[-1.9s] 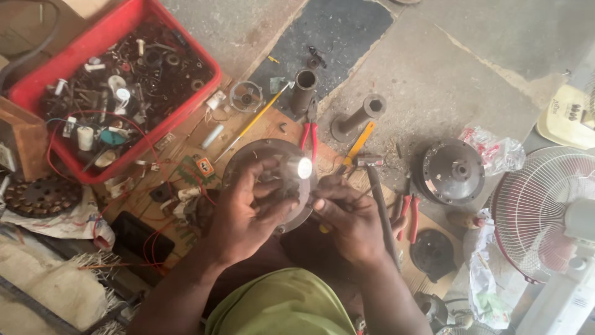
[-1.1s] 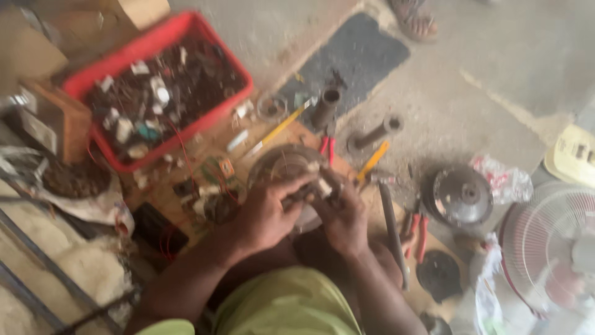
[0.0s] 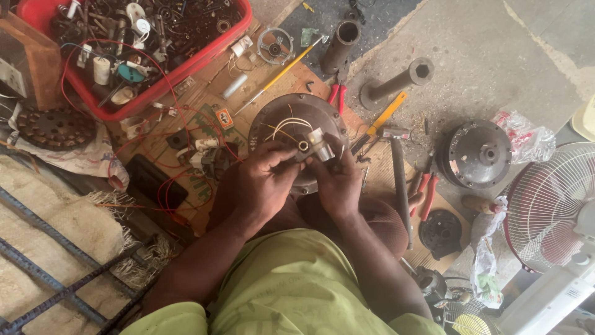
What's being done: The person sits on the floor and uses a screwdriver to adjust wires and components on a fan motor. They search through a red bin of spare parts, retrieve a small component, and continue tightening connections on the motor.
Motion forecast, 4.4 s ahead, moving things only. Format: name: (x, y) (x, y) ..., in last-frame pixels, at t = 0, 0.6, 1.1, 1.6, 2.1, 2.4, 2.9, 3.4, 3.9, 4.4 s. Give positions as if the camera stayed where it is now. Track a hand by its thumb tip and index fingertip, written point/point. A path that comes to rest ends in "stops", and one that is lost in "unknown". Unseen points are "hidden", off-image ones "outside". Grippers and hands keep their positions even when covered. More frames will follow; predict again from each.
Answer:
yellow-handled screwdriver: (359, 184) (344, 141) (338, 151) (324, 176) (323, 177) (321, 181) (323, 175) (325, 173) (338, 171) (346, 183)
left hand: (297, 163)/(296, 149) (316, 161)/(304, 143) (303, 157)/(288, 149) (299, 154)/(286, 143) (298, 155)/(285, 148) (299, 155)/(285, 149) (300, 152)/(289, 148) (304, 151)/(293, 149) (311, 154)/(298, 151) (317, 154)/(304, 151)
right hand: (311, 160)/(326, 135) (319, 153)/(320, 121) (324, 160)/(333, 131) (321, 189)/(324, 177) (322, 181)/(322, 173) (325, 169)/(312, 184) (330, 171)/(319, 174) (320, 188)/(329, 175) (342, 168)/(341, 166) (351, 170)/(341, 184)

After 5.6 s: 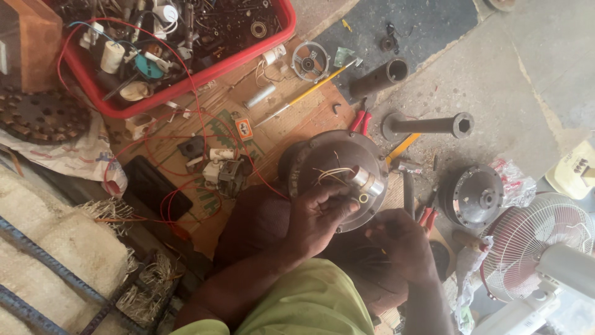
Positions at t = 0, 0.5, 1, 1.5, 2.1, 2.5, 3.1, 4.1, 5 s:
round fan motor with capacitor: (339, 179) (339, 173) (340, 172) (338, 175) (339, 172) (340, 173) (344, 183) (321, 171) (321, 171)
yellow-handled screwdriver: hidden (364, 228) (388, 213) (394, 217) (379, 223) (378, 223) (383, 226) hidden (290, 70)
left hand: (353, 207)/(353, 191) (356, 208)/(356, 192) (362, 205)/(363, 188) (363, 204)/(366, 191) (361, 203)/(362, 197) (359, 202)/(361, 193) (283, 207)/(285, 183) (51, 80)/(74, 76) (118, 168)/(136, 177)
right hand: (372, 233)/(376, 221) (372, 201)/(362, 201) (387, 190)/(378, 183) (385, 194)/(381, 193) (379, 195)/(373, 191) (382, 191)/(375, 186) (380, 200)/(375, 193) (340, 82)/(340, 78) (290, 70)/(289, 68)

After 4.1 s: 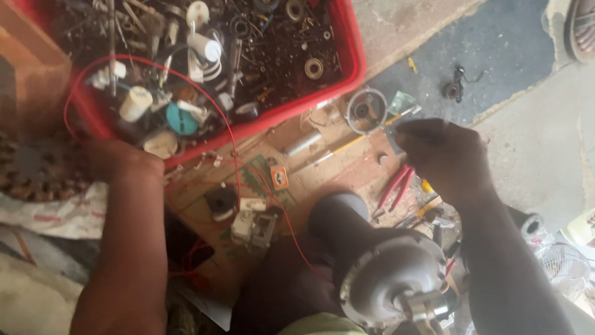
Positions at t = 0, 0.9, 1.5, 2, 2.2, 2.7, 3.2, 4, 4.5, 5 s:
yellow-handled screwdriver: hidden (340, 105) (328, 83) (298, 108) (300, 105) (342, 65) (331, 40) (261, 76) (264, 96) (245, 119)
left hand: (54, 104)/(80, 90) (130, 191)/(149, 197) (127, 203)/(123, 226) (137, 207)/(129, 225) (125, 205)/(127, 226) (133, 209)/(111, 224) (125, 190)/(122, 203) (143, 197)/(125, 199) (135, 213)/(128, 218) (134, 209)/(126, 214)
right hand: (402, 139)/(400, 130) (341, 108)/(338, 100) (334, 91)/(337, 85) (286, 120)/(299, 107) (288, 113)/(297, 103) (305, 89)/(302, 84) (322, 27)/(312, 19) (269, 76)/(255, 5) (266, 105)/(264, 35) (254, 125)/(258, 76)

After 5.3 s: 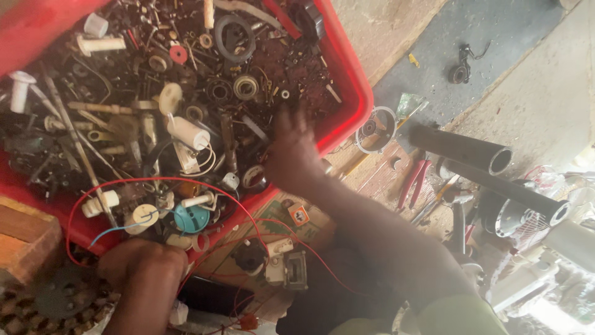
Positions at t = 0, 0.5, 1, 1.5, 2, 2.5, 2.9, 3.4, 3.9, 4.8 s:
yellow-handled screwdriver: (262, 135) (231, 180) (255, 149) (267, 85) (264, 98) (272, 52) (156, 80) (108, 165) (154, 102) outside
flat dark grey ring: (234, 38) (234, 38) (234, 38) (234, 38) (234, 38) (207, 37) (177, 66) (138, 104) (137, 114) (136, 131)
black scalloped plastic knob: (308, 20) (308, 20) (308, 20) outside outside outside (142, 38) (117, 65) (85, 97) (64, 109)
white plastic flanged pin: (101, 44) (101, 44) (101, 44) (101, 44) (101, 44) (101, 44) (101, 44) (104, 49) (73, 48) (76, 56)
left hand: (160, 272)/(152, 277) (155, 270)/(147, 276) (155, 265)/(145, 270) (158, 257)/(148, 265) (156, 254)/(147, 263) (158, 242)/(156, 252) (151, 233)/(155, 241) (154, 227)/(158, 235) (126, 237)/(135, 244) (135, 242)/(143, 250)
right hand: (265, 156)/(277, 96) (239, 184)/(244, 118) (256, 154)/(250, 102) (271, 83)/(236, 9) (277, 102)/(262, 26) (261, 48)/(252, 0) (182, 89)/(120, 8) (145, 154)/(33, 140) (85, 116)/(46, 58) outside

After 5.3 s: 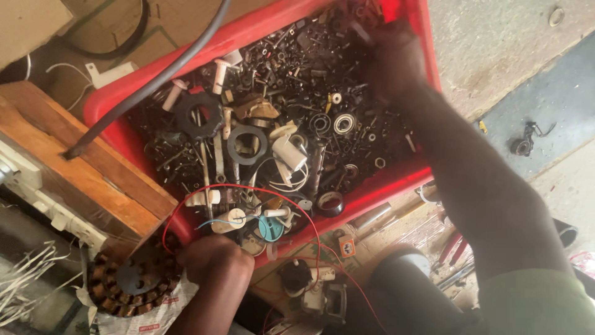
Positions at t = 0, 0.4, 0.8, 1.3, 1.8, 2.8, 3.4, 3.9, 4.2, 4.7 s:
yellow-handled screwdriver: (367, 39) (302, 40) (390, 16) (340, 20) (320, 30) (316, 22) (393, 64) (423, 73) (420, 95) (425, 116)
left hand: (193, 242)/(197, 252) (195, 243)/(194, 255) (196, 244)/(194, 255) (197, 244)/(196, 254) (198, 244)/(198, 254) (198, 246)/(202, 254) (198, 244)/(203, 251) (199, 240)/(202, 246) (198, 241)/(200, 247) (196, 232)/(203, 236)
right hand: (332, 51)/(322, 25) (270, 42)/(263, 8) (352, 7)/outside (308, 27)/(297, 13) (289, 28)/(287, 17) (290, 32)/(296, 23) (370, 61)/(346, 36) (402, 76)/(370, 42) (387, 99)/(369, 95) (399, 126)/(392, 117)

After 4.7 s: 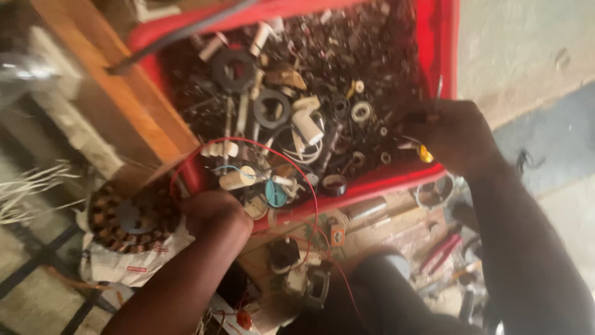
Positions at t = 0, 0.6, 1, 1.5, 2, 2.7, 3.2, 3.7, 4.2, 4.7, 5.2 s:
yellow-handled screwdriver: (432, 126) (417, 13) (330, 10) outside outside outside outside outside (334, 160) (441, 275) (423, 246)
small round metal bowl: hidden hidden hidden hidden outside outside outside outside (414, 122) (399, 252) (388, 221)
left hand: (192, 196)/(196, 203) (194, 182)/(206, 189) (188, 175)/(202, 182) (205, 176)/(221, 163) (205, 177)/(217, 164) (218, 178)/(220, 175) (222, 186)/(230, 191) (219, 189)/(229, 193) (196, 185)/(195, 182) (157, 186)/(170, 179) (139, 175)/(148, 170)
right hand: (406, 130)/(401, 122) (381, 15)/(362, 5) (293, 8)/outside outside outside outside outside outside (454, 163)/(451, 151) (421, 268)/(414, 257) (405, 241)/(406, 219)

